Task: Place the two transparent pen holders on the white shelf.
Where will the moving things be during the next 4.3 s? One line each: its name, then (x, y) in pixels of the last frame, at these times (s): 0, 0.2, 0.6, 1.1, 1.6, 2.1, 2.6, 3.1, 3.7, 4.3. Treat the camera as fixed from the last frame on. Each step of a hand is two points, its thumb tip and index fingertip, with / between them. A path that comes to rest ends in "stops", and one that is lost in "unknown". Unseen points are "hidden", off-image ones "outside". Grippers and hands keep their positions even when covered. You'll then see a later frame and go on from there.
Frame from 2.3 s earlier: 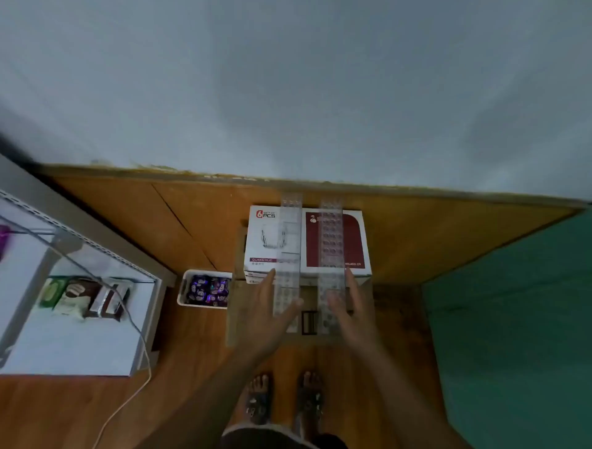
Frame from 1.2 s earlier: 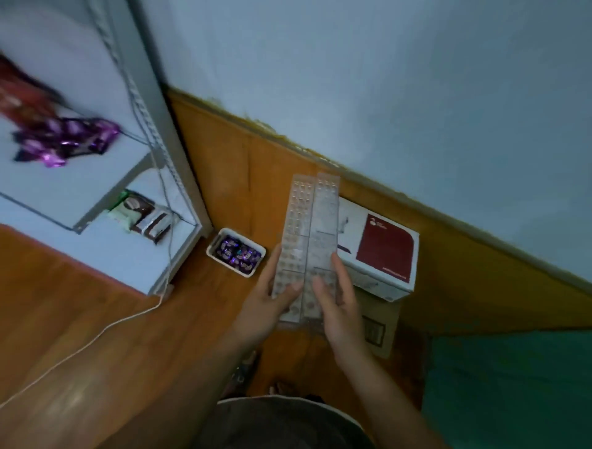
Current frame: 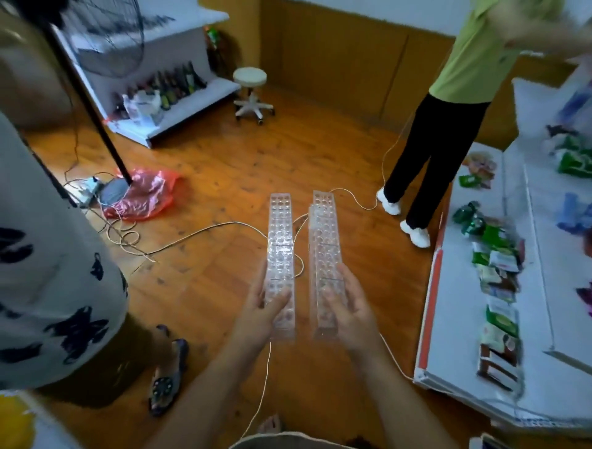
transparent pen holder: (280, 264) (265, 242) (260, 188) (262, 121) (225, 87) (210, 60) (213, 31) (195, 17) (196, 5) (193, 2)
transparent pen holder: (326, 262) (304, 240) (292, 191) (286, 134) (249, 96) (232, 66) (232, 44) (212, 25) (211, 11) (206, 9)
left hand: (293, 291)/(271, 256) (275, 262)/(254, 233) (271, 194)/(250, 176) (273, 118)/(256, 108) (230, 83)/(216, 73) (212, 53)/(202, 48) (216, 25)/(207, 22) (196, 10)/(190, 7) outside outside
right hand: (325, 285)/(335, 260) (302, 254)/(311, 232) (293, 192)/(297, 176) (288, 129)/(292, 114) (247, 88)/(249, 77) (227, 54)/(230, 44) (229, 33)/(231, 25) (207, 13)/(209, 6) outside outside

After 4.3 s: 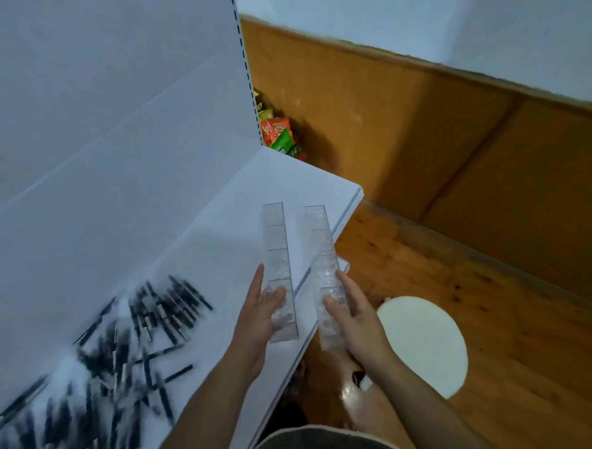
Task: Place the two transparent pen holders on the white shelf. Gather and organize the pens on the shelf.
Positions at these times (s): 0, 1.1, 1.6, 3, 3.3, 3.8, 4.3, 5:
transparent pen holder: (278, 271) (282, 214) (281, 201) (278, 194) stops
transparent pen holder: (324, 276) (306, 225) (312, 219) (305, 216) stops
pile of black pens: (106, 375) (106, 375) (106, 375) (106, 375) (106, 375) (106, 375) (183, 339) (182, 347)
left hand: (285, 285)/(264, 259) (255, 223)/(258, 208) (249, 205)/(255, 193) (137, 398)/(130, 386) outside outside outside outside
right hand: (323, 296)/(334, 271) (284, 241)/(300, 224) (278, 225)/(297, 215) (216, 333)/(221, 311) (140, 436)/(147, 398) outside outside outside

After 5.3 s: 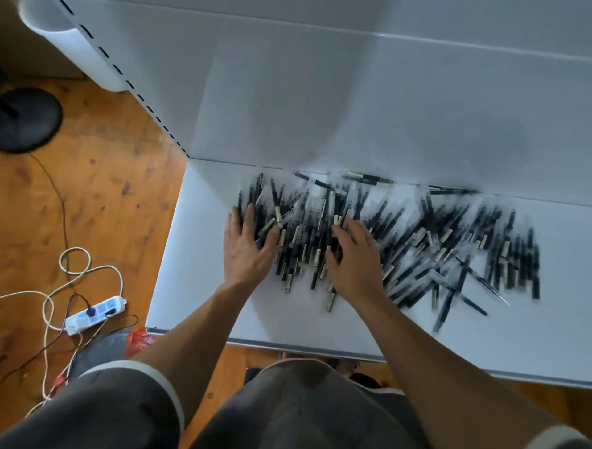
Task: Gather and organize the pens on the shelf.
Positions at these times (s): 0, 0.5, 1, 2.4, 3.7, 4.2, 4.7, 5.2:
left hand: (276, 226)/(248, 202) (311, 240)/(284, 209) (357, 257)/(321, 221) (373, 259)/(349, 219) (393, 248)/(368, 214) (434, 252)/(406, 219) (449, 253)/(419, 221) (472, 257)/(442, 224)
right hand: (328, 247)/(336, 220) (390, 264)/(410, 242) (419, 266)/(441, 245) (443, 307)/(466, 286) (436, 256)/(453, 240) (479, 256)/(485, 235) (525, 251)/(537, 242) (514, 251)/(522, 235)

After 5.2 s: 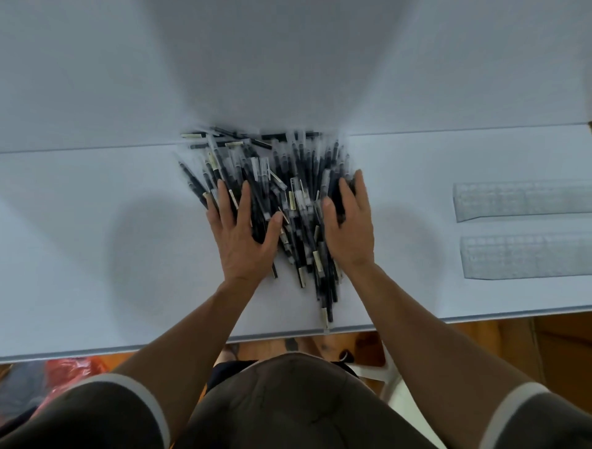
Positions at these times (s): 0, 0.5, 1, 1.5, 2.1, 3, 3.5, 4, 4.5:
pile of black pens: (287, 199) (290, 195) (305, 195) (306, 199) (305, 193) (311, 199) (311, 199) (344, 197) (352, 199)
left hand: (276, 213)/(244, 182) (295, 212)/(260, 181) (302, 212)/(276, 180) (292, 218)/(269, 186) (287, 215)/(269, 187) (276, 189)/(236, 170) (288, 185)/(247, 162) (335, 192)/(296, 164) (338, 188)/(301, 159)
right hand: (328, 197)/(345, 178) (326, 193)/(339, 172) (342, 194)/(358, 172) (335, 252)/(369, 225) (312, 239)/(351, 206) (361, 204)/(379, 185) (349, 196)/(368, 176) (365, 200)/(382, 178) (371, 196)/(397, 171)

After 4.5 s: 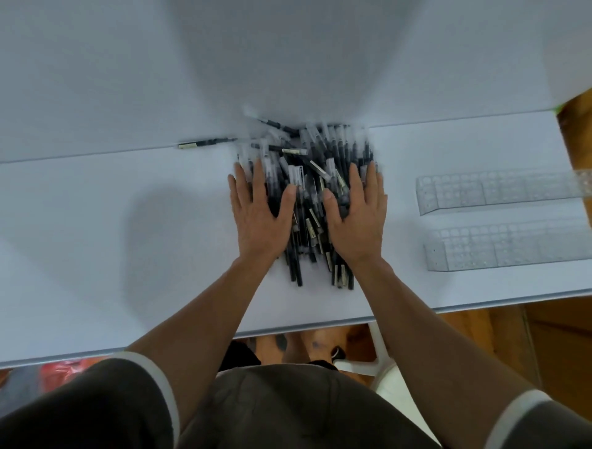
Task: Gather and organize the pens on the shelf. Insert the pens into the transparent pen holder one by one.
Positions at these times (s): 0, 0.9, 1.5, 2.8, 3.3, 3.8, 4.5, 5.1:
pile of black pens: (308, 196) (296, 199) (295, 202) (317, 202) (315, 204) (308, 216) stops
black pen with clear cap: (207, 143) (199, 159) (188, 208) hidden hidden hidden hidden hidden
black pen with clear cap: hidden hidden hidden hidden (382, 244) (384, 250) (462, 237) outside
black pen with clear cap: hidden hidden hidden hidden hidden hidden (351, 144) (478, 169)
small bunch of black pens: hidden hidden hidden hidden (252, 217) (251, 223) (332, 173) (438, 204)
left hand: (291, 187)/(256, 159) (197, 162)/(198, 154) (196, 207)/(189, 192) (260, 197)/(239, 178) (266, 207)/(248, 215) (255, 216)/(254, 229) (347, 170)/(355, 183) (461, 200)/(471, 207)
right hand: (327, 193)/(354, 166) (318, 189)/(341, 165) (332, 189)/(354, 167) (379, 212)/(389, 195) (379, 243)/(387, 238) (377, 244)/(381, 243) (444, 235)/(449, 232) (577, 240)/(579, 239)

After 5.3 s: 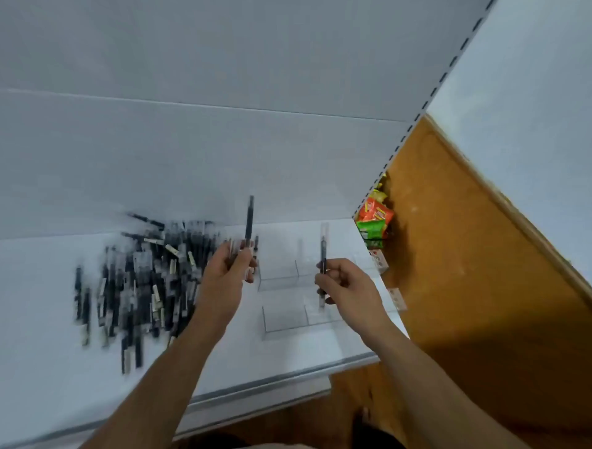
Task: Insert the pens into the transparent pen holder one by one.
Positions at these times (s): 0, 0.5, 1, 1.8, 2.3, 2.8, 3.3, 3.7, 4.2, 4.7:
black pen with clear cap: (323, 264) (368, 329) (389, 388) (280, 283) (273, 289) (281, 323) stops
black pen with clear cap: (249, 227) (263, 245) (266, 279) (254, 230) (257, 233) (278, 241) (288, 240) (290, 238) (281, 243) (294, 235)
small bunch of black pens: (232, 256) (250, 274) (253, 306) (240, 252) (240, 255) (255, 267) (240, 258) (244, 262) (244, 264) (243, 270)
left hand: (246, 249)/(254, 247) (262, 258)/(267, 253) (263, 288)/(272, 285) (249, 244)/(256, 240) (251, 248)/(259, 244) (268, 262)/(272, 262) (251, 249)/(257, 245) (261, 253)/(261, 248) (260, 256)/(257, 262) (262, 264)/(261, 254)
right hand: (318, 274)/(318, 269) (336, 268)/(336, 269) (357, 289)/(355, 281) (271, 241)/(271, 238) (263, 260)/(268, 259) (273, 241)/(272, 244) (286, 235)/(286, 237) (291, 232)/(289, 232) (299, 231)/(306, 222) (291, 236)/(294, 237)

